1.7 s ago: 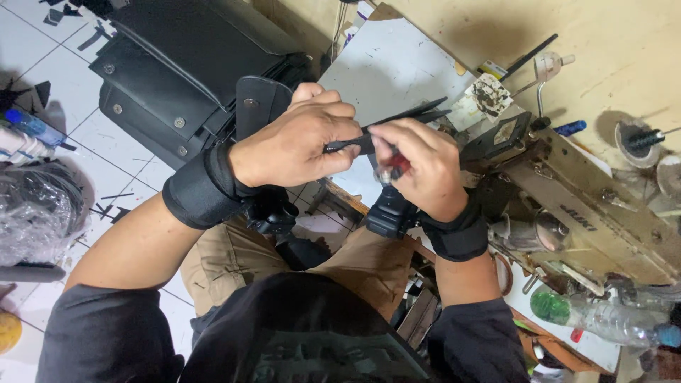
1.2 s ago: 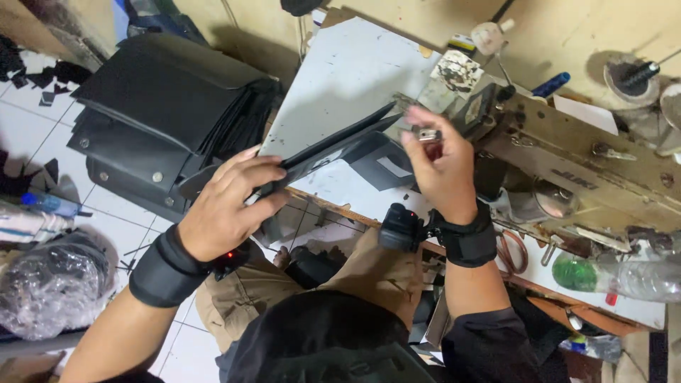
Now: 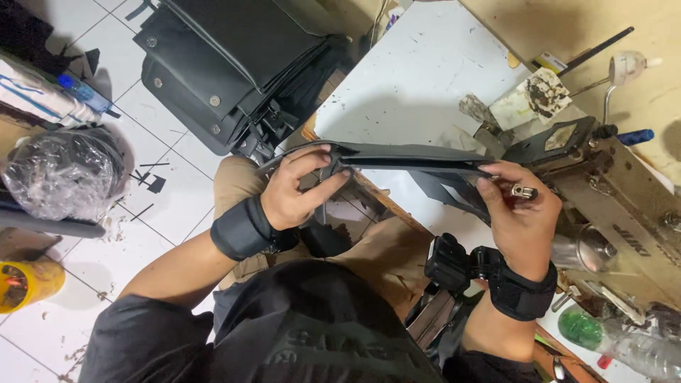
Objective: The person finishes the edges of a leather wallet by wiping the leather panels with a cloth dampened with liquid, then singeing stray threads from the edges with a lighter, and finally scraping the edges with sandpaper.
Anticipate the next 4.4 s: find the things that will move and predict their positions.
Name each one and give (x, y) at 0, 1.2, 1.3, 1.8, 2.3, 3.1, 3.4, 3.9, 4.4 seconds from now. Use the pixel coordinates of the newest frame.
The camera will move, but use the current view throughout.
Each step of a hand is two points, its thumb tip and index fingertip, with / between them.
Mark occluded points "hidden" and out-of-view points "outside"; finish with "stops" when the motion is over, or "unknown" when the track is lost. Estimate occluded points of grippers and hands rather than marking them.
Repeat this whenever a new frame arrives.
black leather wallet: (394, 162) (388, 177) (382, 176) (372, 177) (389, 128) (373, 119) (375, 111) (384, 108) (380, 105)
red lighter: (521, 193) (494, 238) (489, 240) (480, 242) (527, 181) (391, 188) (426, 181) (457, 193) (446, 182)
left hand: (331, 182)/(346, 173) (326, 182)/(317, 175) (319, 186)/(308, 176) (312, 190)/(311, 174) (332, 138)/(310, 122) (353, 124)/(348, 106) (336, 124)/(332, 103) (339, 116)/(345, 99) (325, 107)/(328, 90)
right hand: (482, 181)/(488, 170) (460, 221)/(468, 206) (457, 223)/(464, 207) (455, 226)/(459, 211) (491, 168)/(491, 159) (382, 189)/(375, 169) (412, 174)/(429, 147) (440, 170)/(466, 142) (432, 167)/(449, 140)

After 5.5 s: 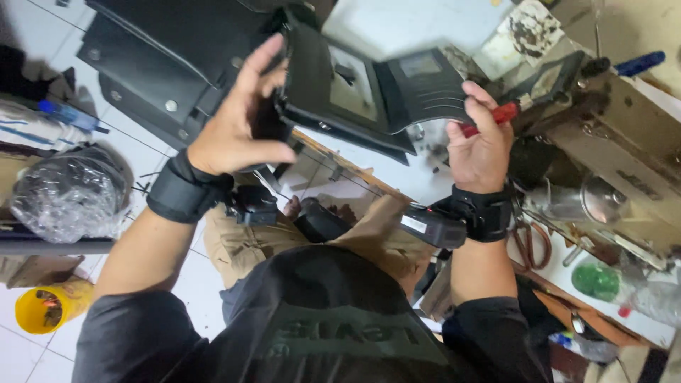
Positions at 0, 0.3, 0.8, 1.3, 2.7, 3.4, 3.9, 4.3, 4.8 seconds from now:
black leather wallet: (356, 94) (352, 88) (357, 80) (356, 65) (379, 76) (378, 75) (355, 35) (315, 29) (332, 33)
red lighter: (492, 118) (494, 112) (492, 112) (491, 96) (439, 95) (408, 113) (495, 116) (473, 162) hidden
left hand: (294, 150)/(277, 44) (304, 127)/(280, 83) (308, 95)/(287, 75) (298, 66)/(274, 45) (345, 81)/(347, 49) (361, 80)/(362, 44) (313, 32)/(286, 6) (258, 22)/(235, 3) (264, 49)/(252, 39)
right hand: (468, 106)/(469, 88) (479, 94)/(478, 80) (481, 94)/(480, 80) (483, 77)/(480, 69) (450, 83)/(439, 102) (419, 100)/(413, 113) (502, 122)/(493, 122) (472, 170)/(481, 158) (454, 158)/(460, 140)

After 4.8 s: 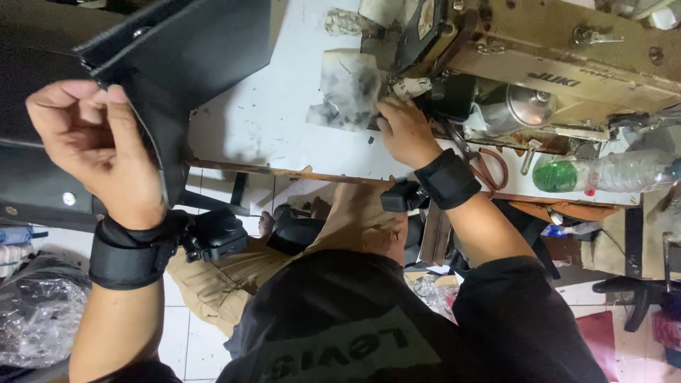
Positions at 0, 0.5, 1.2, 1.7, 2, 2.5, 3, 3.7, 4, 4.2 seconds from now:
black leather wallet: (181, 59) (199, 62) (218, 52) (200, 51) (218, 56) (219, 47) (208, 63) (213, 69) (232, 76) (237, 71)
small piece of sandpaper: hidden hidden hidden (341, 79) (317, 59) (310, 71) (304, 69) (305, 40) (265, 55) (283, 27)
small clear plastic bag: (348, 88) (336, 63) (318, 50) (262, 67) stops
left hand: (115, 107)/(94, 102) (145, 88)/(124, 87) (162, 91)/(136, 93) (166, 112)/(145, 107) (199, 129)/(191, 115) (213, 124)/(199, 101) (204, 133)/(191, 110) (208, 151)/(205, 133) (226, 157)/(225, 134) (228, 158)/(229, 132)
right hand: (380, 121)/(377, 101) (369, 108)/(358, 73) (371, 100)/(344, 62) (356, 98)/(345, 83) (307, 73)/(314, 33) (315, 54)/(307, 41) (319, 51)/(312, 47) (302, 51)/(293, 31) (287, 72)/(265, 48) (288, 76)/(269, 58)

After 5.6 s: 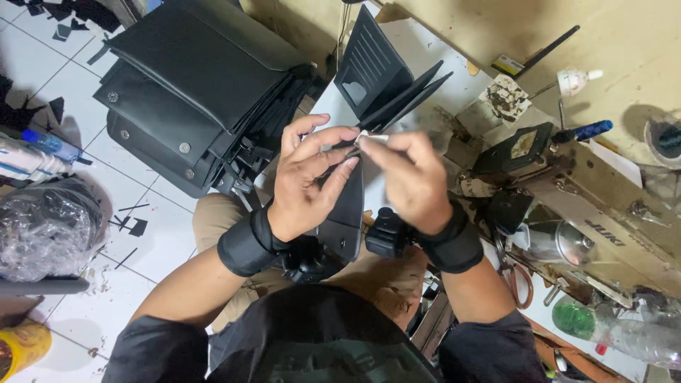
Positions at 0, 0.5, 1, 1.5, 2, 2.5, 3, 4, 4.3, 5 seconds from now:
black leather wallet: (378, 112) (385, 112) (397, 110) (406, 109) (402, 112) (388, 113) (372, 118) (383, 121) (401, 124) (400, 128)
small piece of sandpaper: (372, 139) (379, 142) (374, 141) (384, 130) (372, 153) (371, 147) (367, 141) (424, 107) (445, 97) (431, 114)
right hand: (379, 169)/(358, 151) (395, 154)/(377, 141) (402, 155)/(385, 128) (406, 140)/(397, 117) (394, 163)/(372, 148) (386, 163)/(364, 153) (390, 150)/(364, 144) (426, 139)/(406, 116) (448, 125)/(438, 101) (442, 135)/(433, 112)

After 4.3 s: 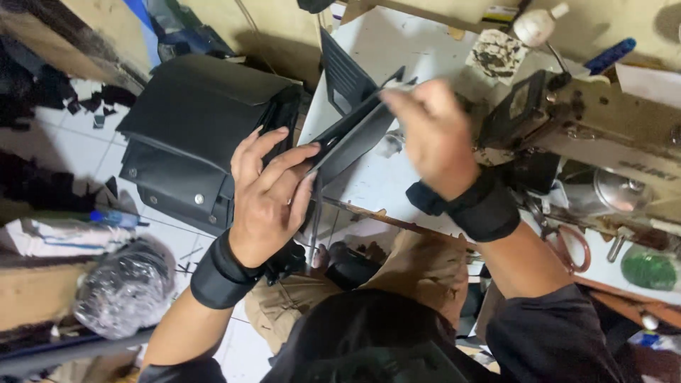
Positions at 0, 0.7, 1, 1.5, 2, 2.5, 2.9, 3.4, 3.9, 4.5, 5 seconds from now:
black leather wallet: (351, 130) (354, 133) (356, 132) (346, 135) (345, 143) (351, 148) (358, 136) (358, 136) (362, 131) (359, 131) (367, 124)
small piece of sandpaper: (392, 87) (383, 108) (406, 97) (350, 115) (356, 119) (367, 113) (409, 98) (398, 104) (426, 85) (421, 94) (410, 102)
left hand: (310, 180)/(308, 169) (312, 182)/(305, 179) (311, 182)/(301, 182) (307, 181)/(300, 181) (309, 187)/(303, 181) (313, 190)/(304, 182) (314, 195)/(304, 187) (315, 195)/(304, 188) (317, 192)/(337, 149) (306, 185)/(348, 148) (350, 166)/(356, 145)
right hand: (406, 114)/(385, 94) (403, 125)/(385, 106) (418, 121)/(402, 98) (361, 131)/(364, 135) (363, 126)/(365, 125) (375, 126)/(368, 103) (422, 118)/(402, 96) (424, 118)/(405, 97) (431, 102)/(421, 82) (415, 120)/(414, 94) (402, 126)/(400, 106)

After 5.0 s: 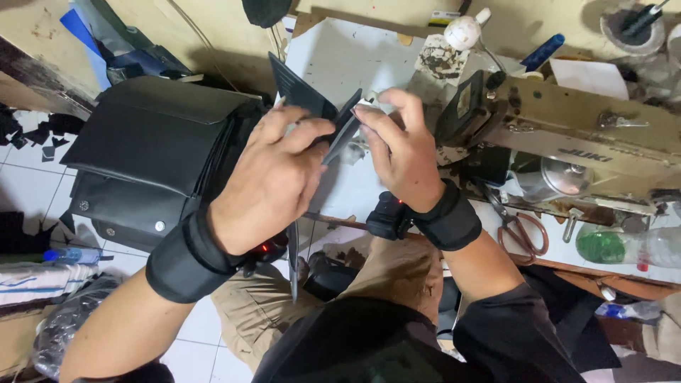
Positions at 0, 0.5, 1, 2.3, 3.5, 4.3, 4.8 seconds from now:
black leather wallet: (328, 130) (327, 129) (328, 126) (307, 117) (327, 127) (311, 131) (315, 129)
small piece of sandpaper: (368, 104) (349, 119) (347, 119) (353, 96) (362, 97) (376, 85) (389, 71)
left hand: (317, 172)/(320, 151) (298, 171)/(332, 139) (298, 171)/(334, 140) (314, 162)/(328, 139) (314, 161)/(332, 142) (313, 160)/(328, 143) (305, 160)/(325, 142)
right hand: (364, 129)/(359, 109) (377, 131)/(358, 105) (376, 127)/(355, 102) (366, 126)/(343, 101) (386, 104)/(371, 81) (390, 102)/(377, 82) (392, 100)/(377, 75)

